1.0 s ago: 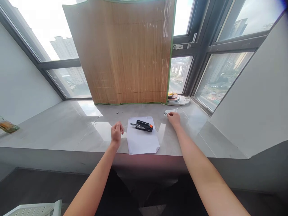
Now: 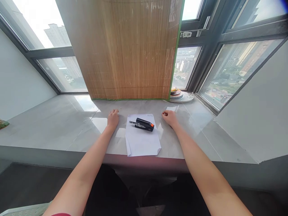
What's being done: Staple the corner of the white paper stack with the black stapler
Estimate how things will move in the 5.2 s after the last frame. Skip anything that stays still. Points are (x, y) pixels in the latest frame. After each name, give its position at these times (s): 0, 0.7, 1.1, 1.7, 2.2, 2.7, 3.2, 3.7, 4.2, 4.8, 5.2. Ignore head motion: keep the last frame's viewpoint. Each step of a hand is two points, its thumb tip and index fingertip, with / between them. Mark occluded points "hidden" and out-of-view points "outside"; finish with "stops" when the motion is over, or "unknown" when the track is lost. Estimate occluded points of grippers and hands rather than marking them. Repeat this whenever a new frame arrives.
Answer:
black stapler: (144, 125) (143, 124) (144, 123) (144, 124) (145, 121) (149, 119) (143, 126) (161, 111) (160, 114) (155, 115) (155, 116)
white paper stack: (143, 136) (143, 136) (143, 136) (143, 136) (143, 136) (143, 136) (143, 136) (143, 137) (145, 141) (143, 145) (142, 144)
left hand: (117, 116)/(119, 114) (126, 114)/(128, 115) (129, 114)/(129, 112) (138, 125)/(138, 119) (137, 123)/(137, 120) (137, 122)/(136, 119) (140, 129)/(138, 121) (137, 114)/(137, 115) (143, 117)/(142, 118) stops
right hand: (163, 115)/(161, 117) (142, 126)/(143, 122) (143, 125)/(142, 120) (144, 126)/(142, 122) (145, 123)/(142, 119) (148, 120)/(146, 116) (143, 125)/(139, 122) (161, 111)/(160, 107) (159, 113)/(159, 109) (155, 116)/(151, 112) (155, 116)/(150, 112)

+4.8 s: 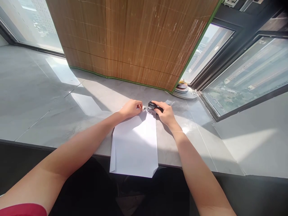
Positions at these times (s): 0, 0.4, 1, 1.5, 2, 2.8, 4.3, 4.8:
black stapler: (155, 107) (155, 108) (152, 108) (151, 109) (151, 108) (150, 110) (136, 117) (153, 116)
white paper stack: (135, 143) (135, 141) (137, 142) (137, 142) (137, 142) (136, 140) (134, 137) (151, 135)
left hand: (141, 109)/(142, 110) (139, 109)/(139, 110) (139, 109)/(141, 110) (139, 109)/(140, 110) (139, 109)/(140, 110) (139, 109)/(140, 110) (126, 85)/(120, 94) (126, 86)/(120, 94)
right hand: (156, 109)/(152, 102) (156, 109)/(151, 103) (152, 109)/(148, 103) (151, 109)/(146, 103) (152, 109)/(146, 104) (151, 111)/(144, 107) (136, 121)/(134, 116) (154, 120)/(152, 116)

